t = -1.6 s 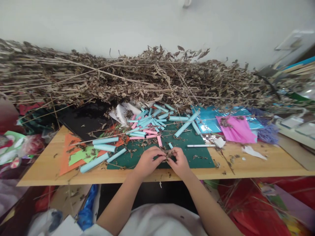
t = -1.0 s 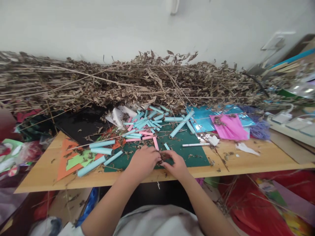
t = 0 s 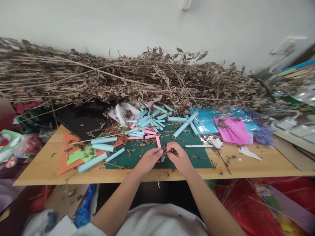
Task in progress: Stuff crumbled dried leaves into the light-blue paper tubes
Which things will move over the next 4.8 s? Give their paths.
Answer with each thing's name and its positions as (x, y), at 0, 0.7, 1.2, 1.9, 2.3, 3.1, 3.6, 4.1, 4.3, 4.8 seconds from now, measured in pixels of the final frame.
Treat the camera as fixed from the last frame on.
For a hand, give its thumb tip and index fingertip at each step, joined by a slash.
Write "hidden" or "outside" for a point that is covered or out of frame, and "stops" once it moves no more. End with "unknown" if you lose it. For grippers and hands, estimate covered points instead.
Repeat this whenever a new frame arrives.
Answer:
left hand: (164, 151)/(167, 153) (163, 150)/(164, 150) (161, 161)/(166, 155) (163, 156)/(164, 157) (162, 160)/(163, 160) (164, 156)/(166, 157) (162, 157)/(163, 156) (163, 159)/(162, 156) (162, 157)/(162, 155) (165, 160)/(167, 155)
right hand: (169, 153)/(167, 153) (166, 157)/(163, 156) (171, 157)/(165, 157) (169, 157)/(168, 155) (171, 162)/(172, 159) (166, 159)/(166, 154) (167, 159)/(166, 153) (164, 160)/(166, 154) (165, 159)/(166, 152) (167, 157)/(164, 154)

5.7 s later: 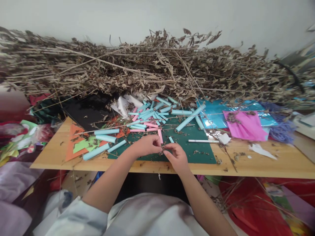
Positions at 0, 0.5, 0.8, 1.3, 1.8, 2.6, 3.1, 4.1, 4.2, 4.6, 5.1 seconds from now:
clump of crumbled dried leaves: (162, 149) (164, 148) (164, 149) (162, 148) (161, 151) (164, 150) (160, 149) (159, 153) (160, 153) (165, 155) hidden
left hand: (161, 150)/(159, 149) (162, 152)/(167, 148) (164, 152)/(167, 149) (162, 154)/(165, 148) (160, 154)/(160, 153) (167, 155)/(167, 155) (165, 154)/(166, 152) (164, 157)/(164, 150) (162, 156)/(164, 151) (166, 157)/(167, 153) (162, 160)/(163, 156)
right hand: (165, 151)/(164, 148) (165, 151)/(167, 150) (165, 151)/(165, 149) (165, 151)/(163, 148) (166, 152)/(163, 153) (168, 151)/(166, 150) (164, 148)/(161, 148) (169, 166)/(165, 165) (169, 166)/(165, 165) (166, 160)/(164, 158) (164, 163)/(163, 162)

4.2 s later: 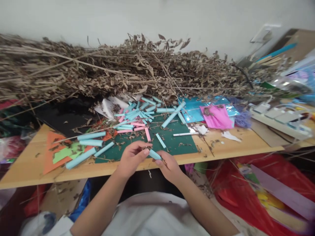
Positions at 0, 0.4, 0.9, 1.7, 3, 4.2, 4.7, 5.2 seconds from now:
wide light-blue paper tube: (155, 155) (156, 153) (154, 156) (155, 163) (155, 164) (157, 161) (157, 162) (156, 164)
clump of crumbled dried leaves: (147, 149) (152, 151) hidden hidden (151, 162) (155, 160) hidden hidden
left hand: (149, 151)/(151, 147) (153, 152)/(154, 149) (150, 156)/(151, 153) (150, 164)/(151, 162) (147, 165)/(148, 163) (155, 162)/(160, 155) (155, 161)/(156, 160) (154, 162)/(156, 151)
right hand: (157, 161)/(154, 161) (154, 156)/(152, 155) (153, 159)/(152, 159) (155, 164)/(156, 164) (153, 166)/(153, 164) (149, 161)/(147, 159) (149, 162)/(146, 160) (153, 163)/(152, 164)

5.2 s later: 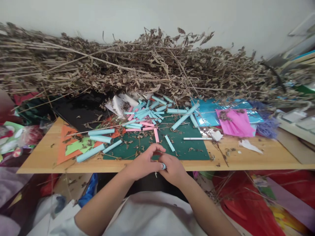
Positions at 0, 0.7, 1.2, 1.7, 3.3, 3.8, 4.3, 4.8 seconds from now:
wide light-blue paper tube: (163, 167) hidden hidden (164, 146) (169, 154) (168, 154) (166, 159) (158, 139)
thin white stick: (198, 138) (198, 138) (198, 138) (203, 127) (162, 146) (170, 144) (176, 144) (182, 143)
left hand: (162, 166)/(165, 154) (165, 157)/(167, 154) (169, 153)/(169, 150) (169, 151)/(171, 152) (173, 160)/(171, 160) (172, 159)/(169, 157) (174, 163)/(165, 162) (158, 129)/(158, 126)
right hand: (160, 166)/(159, 166) (157, 156)/(163, 143) (177, 144)/(177, 134) (220, 122)/(212, 122) (175, 142)/(172, 151) unknown

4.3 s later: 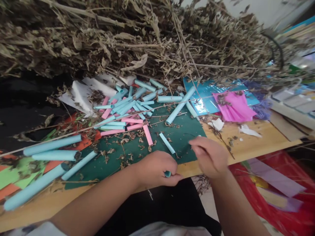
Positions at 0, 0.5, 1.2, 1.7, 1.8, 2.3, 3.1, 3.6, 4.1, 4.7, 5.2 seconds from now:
wide light-blue paper tube: (168, 174) (154, 149) (151, 204) (150, 201) (149, 202) (143, 198) (145, 190) (138, 193) (148, 124) (167, 122) (162, 126)
thin white stick: (178, 150) (184, 146) stops
left hand: (181, 178)/(167, 179) (151, 131)/(151, 127) (155, 184)/(150, 182) (154, 181)/(149, 177) (152, 179)/(148, 177) (136, 163)/(139, 182) (137, 161)/(141, 179) (132, 166)/(134, 179) (139, 179)/(138, 143) (117, 169)/(115, 150) (112, 165)/(114, 165)
right hand: (188, 145)/(181, 141) (168, 175)/(161, 150) (162, 221)/(149, 209) (160, 209)/(147, 209) (160, 211)/(145, 212) (156, 203)/(143, 210) (160, 197)/(148, 204) (160, 195)/(148, 188) (149, 133)/(153, 130) (165, 127)/(165, 124) (161, 131)/(161, 129)

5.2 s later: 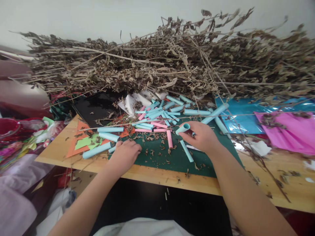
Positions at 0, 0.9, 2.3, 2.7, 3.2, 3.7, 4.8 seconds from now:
wide light-blue paper tube: (183, 129) (176, 133) (178, 132) (166, 147) (164, 148) (165, 150) hidden
short pink paper tube: (170, 140) (170, 140) (173, 142) (179, 134) stops
pinch of crumbled dried leaves: hidden hidden (155, 131) (152, 136) (159, 138) (168, 143) (167, 142)
left hand: (139, 150)/(140, 152) (159, 141)/(151, 132) (156, 135)/(156, 136) (155, 132)/(155, 131) (167, 138)/(166, 136) (166, 146)/(167, 144) (165, 145)/(164, 144)
right hand: (181, 133)/(181, 132) (175, 138)/(179, 138) (177, 136)/(180, 135) (167, 151)/(169, 150) (166, 152)/(168, 150) (165, 153)/(168, 151) (166, 150)/(166, 148)

